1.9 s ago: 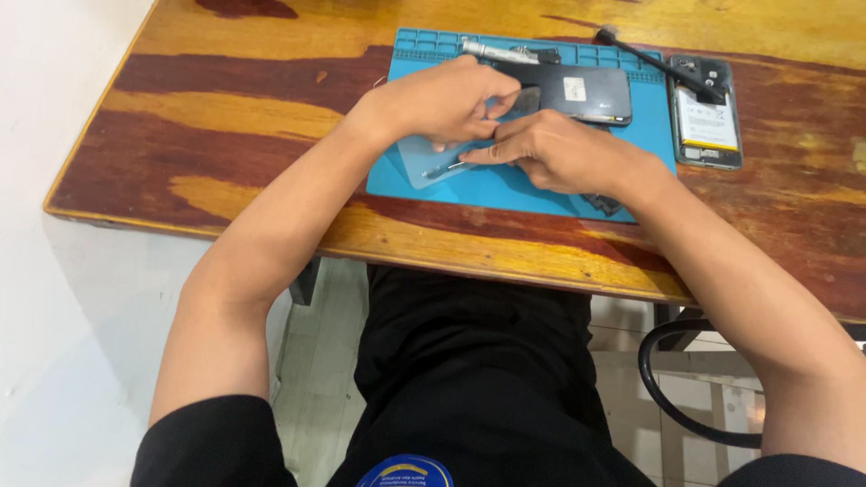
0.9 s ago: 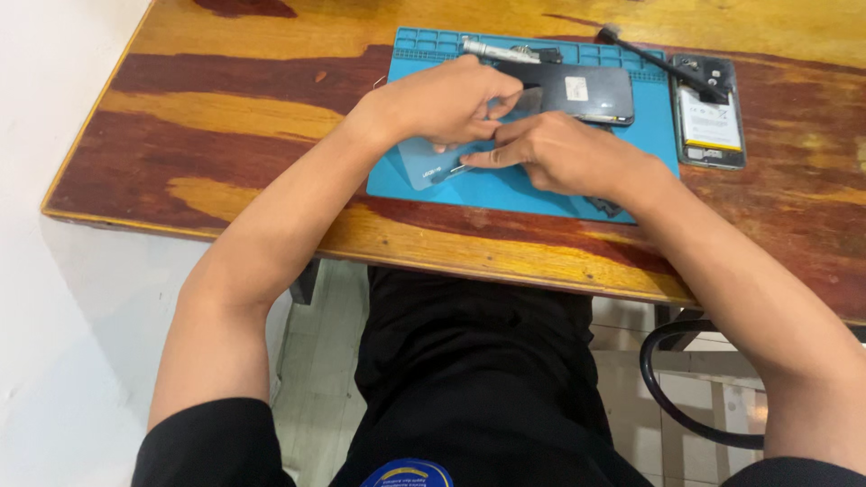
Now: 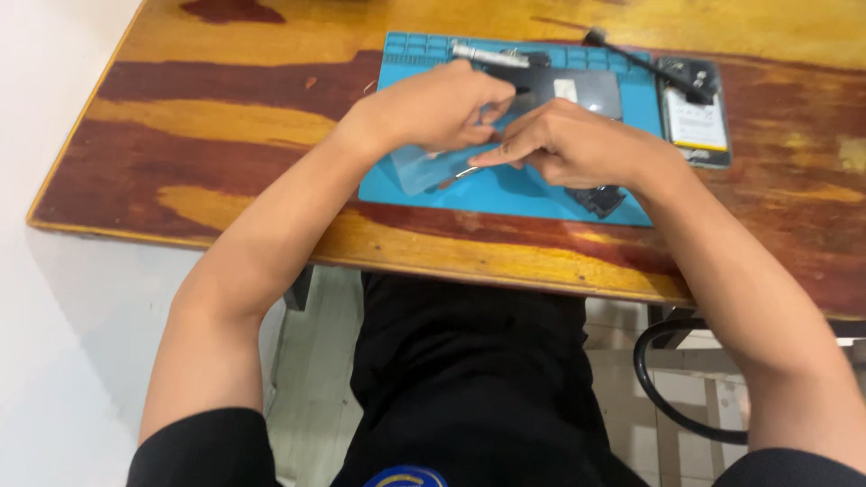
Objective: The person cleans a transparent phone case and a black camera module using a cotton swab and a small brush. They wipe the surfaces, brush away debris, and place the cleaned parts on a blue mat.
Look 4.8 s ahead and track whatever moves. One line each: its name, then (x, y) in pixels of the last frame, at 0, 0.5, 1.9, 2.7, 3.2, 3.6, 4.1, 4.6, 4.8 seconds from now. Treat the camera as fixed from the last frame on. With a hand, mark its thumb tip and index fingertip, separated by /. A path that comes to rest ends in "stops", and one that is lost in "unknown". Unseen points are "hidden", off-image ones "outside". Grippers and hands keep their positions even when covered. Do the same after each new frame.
transparent phone back cover: (444, 154) (459, 151) (457, 152) (483, 78) (464, 34) (471, 49) (457, 65) stops
thin metal spatula tool: (468, 172) (541, 129) (506, 147) (559, 45) (506, 103) (529, 129) (520, 134) (510, 131) (504, 136)
left hand: (493, 132)/(479, 118) (495, 137)/(472, 119) (494, 129)/(473, 117) (482, 79)/(451, 39) outside outside/(532, 48) outside/(515, 54) outside/(511, 55) outside/(511, 57)
right hand: (552, 157)/(477, 162) (589, 126)/(556, 115) (535, 149)/(509, 141) (549, 68)/(556, 85) (498, 114)/(510, 136) (551, 135)/(536, 131) (548, 135)/(532, 128) (539, 136)/(518, 128) (534, 135)/(511, 130)

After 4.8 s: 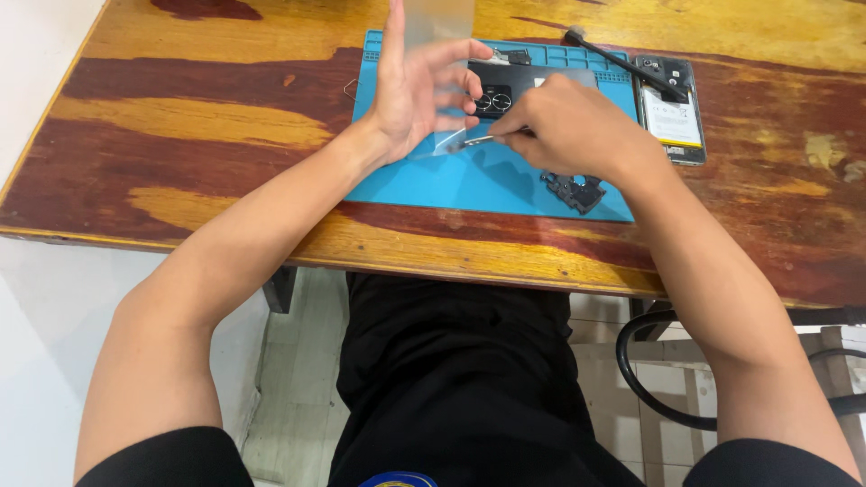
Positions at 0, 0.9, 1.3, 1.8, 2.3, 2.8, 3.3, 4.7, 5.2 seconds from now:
thin metal spatula tool: (484, 138) (472, 140) (482, 139) (496, 134) (497, 136) (499, 136) (498, 134) (500, 126) (506, 118)
right hand: (514, 137)/(491, 133) (503, 140)/(487, 139) (510, 141)/(492, 140) (516, 136)/(499, 133) (517, 136)/(500, 134) (520, 136)/(503, 133) (514, 136)/(500, 133) (472, 148)/(525, 132) (477, 137)/(529, 124)

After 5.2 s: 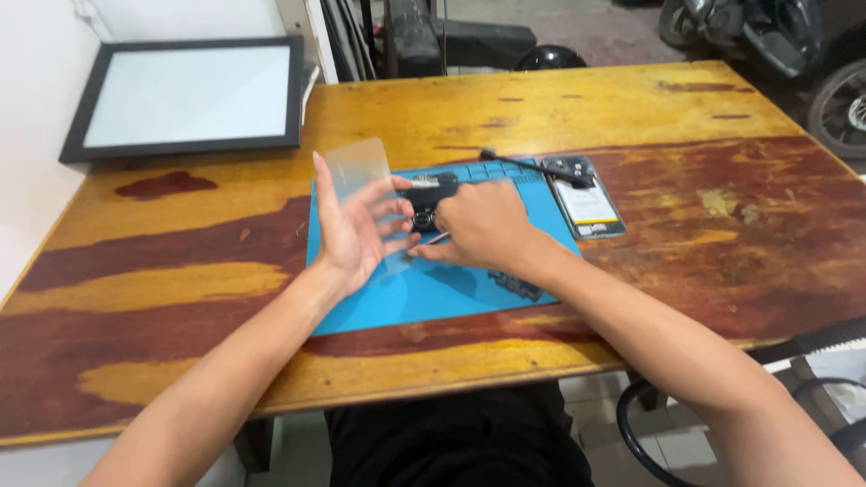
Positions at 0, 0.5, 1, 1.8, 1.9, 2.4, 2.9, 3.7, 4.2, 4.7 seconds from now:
transparent phone back cover: (369, 207) (371, 206) (373, 206) (367, 211) (368, 209) (374, 208) (372, 209) (374, 247) (376, 268) (374, 268)
thin metal spatula tool: (437, 238) (438, 237) (427, 253) (429, 246) (426, 248) (420, 262) (434, 246) (435, 254) (424, 257) (414, 264)
left hand: (308, 161)/(408, 187) (311, 155)/(413, 186) (312, 161)/(414, 183) (305, 168)/(407, 193) (308, 163)/(410, 186) (313, 160)/(414, 191) (312, 160)/(410, 187) (397, 200)/(416, 235) (410, 234)/(378, 241) (408, 239)/(380, 238)
right hand: (415, 257)/(458, 239) (416, 259)/(461, 240) (410, 270)/(448, 245) (407, 267)/(444, 248) (404, 268)/(438, 244) (404, 279)/(441, 256) (414, 266)/(443, 238) (441, 259)/(457, 250) (417, 271)/(444, 248) (399, 286)/(429, 265)

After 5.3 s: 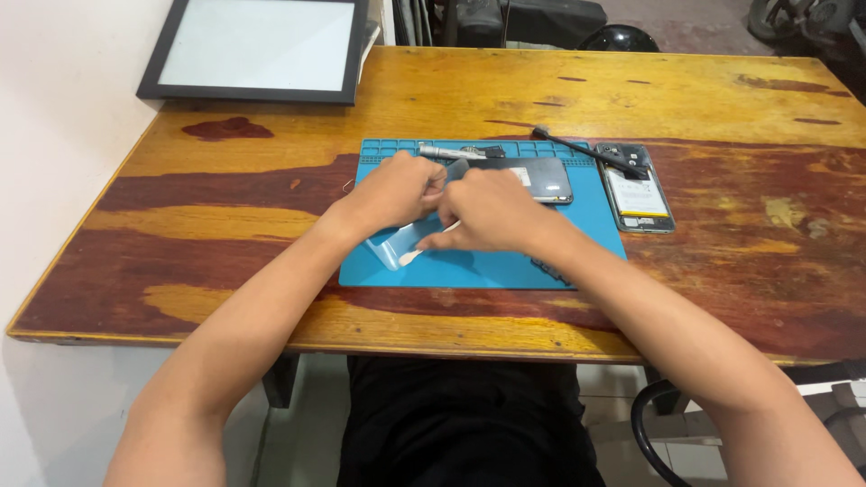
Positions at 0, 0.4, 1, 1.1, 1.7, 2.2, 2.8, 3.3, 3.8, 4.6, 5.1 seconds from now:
transparent phone back cover: (413, 227) (413, 227) (412, 152) (411, 132) (402, 126) (405, 118) stops
thin metal spatula tool: (442, 233) (451, 222) (487, 165) (504, 156) (596, 137) (494, 214) (481, 235) (471, 241) (486, 236) (485, 256) (469, 254)
small black brush: (590, 153) (590, 153) (590, 153) (590, 153) (589, 147) (496, 213) (479, 231) (470, 237) (486, 232) (478, 254) (463, 255)
left hand: (443, 199)/(429, 197) (443, 199)/(426, 196) (425, 124)/(414, 142) (419, 120)/(415, 123) (407, 123)/(403, 122) (410, 135)/(403, 134) stops
right hand: (430, 252)/(464, 230) (429, 245)/(463, 224) (477, 171)/(523, 180) (493, 158)/(534, 168) (592, 159)/(600, 143) (513, 224)/(468, 208) (501, 247)/(454, 234) (493, 253)/(443, 237) (512, 245)/(464, 232) (499, 262)/(452, 255) (491, 258)/(441, 254)

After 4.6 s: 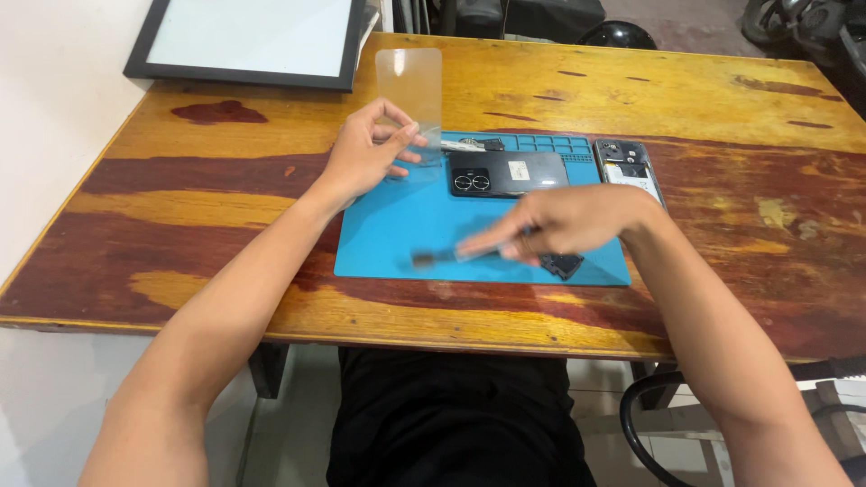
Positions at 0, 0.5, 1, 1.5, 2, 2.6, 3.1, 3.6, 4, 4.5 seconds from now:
transparent phone back cover: (410, 108) (408, 107) (407, 112) (410, 116) (419, 127) (426, 231) stops
thin metal spatula tool: (484, 252) (468, 249) (477, 248) (485, 239) (521, 209) (568, 157) (511, 233) stops
small black brush: (480, 249) (461, 250) (471, 249) (475, 240) (514, 211) (585, 165) (584, 155) stops
left hand: (415, 126)/(409, 129) (414, 125)/(408, 126) (413, 127)/(409, 129) (413, 128)/(411, 129) (421, 138)/(420, 133) (422, 244)/(437, 209) (429, 255)/(464, 199) stops
right hand: (499, 258)/(451, 249) (490, 254)/(439, 247) (502, 255)/(458, 252) (499, 253)/(458, 247) (537, 217)/(504, 212) (570, 166)/(569, 159) (528, 236)/(498, 235) (527, 237)/(492, 239) (533, 238)/(495, 242) (535, 236)/(495, 243)

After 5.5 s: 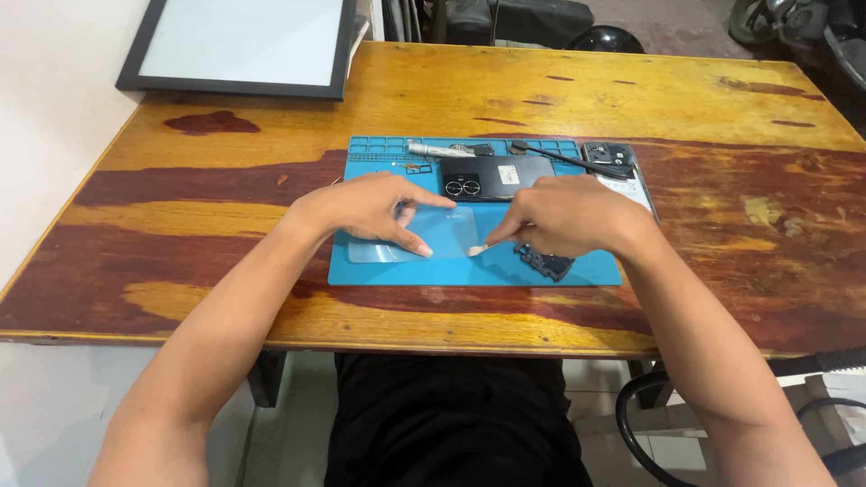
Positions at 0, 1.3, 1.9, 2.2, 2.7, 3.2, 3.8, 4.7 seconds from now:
transparent phone back cover: (414, 234) (416, 235) (425, 221) stops
thin metal spatula tool: (502, 238) (485, 239) (457, 182) (462, 221) (446, 188) (448, 234) (456, 186) (440, 200)
left hand: (423, 262)/(452, 208) (428, 258)/(453, 206) (432, 185)/(437, 161) (417, 212)/(424, 187) (400, 182)/(408, 165) (411, 225)/(417, 199) (402, 200)/(405, 163) (387, 252)/(408, 156)
right hand: (529, 236)/(488, 246) (504, 241)/(469, 240) (453, 189)/(469, 183) (465, 224)/(479, 226) (451, 180)/(466, 185) (450, 224)/(458, 224) (456, 195)/(462, 187) (450, 277)/(443, 190)

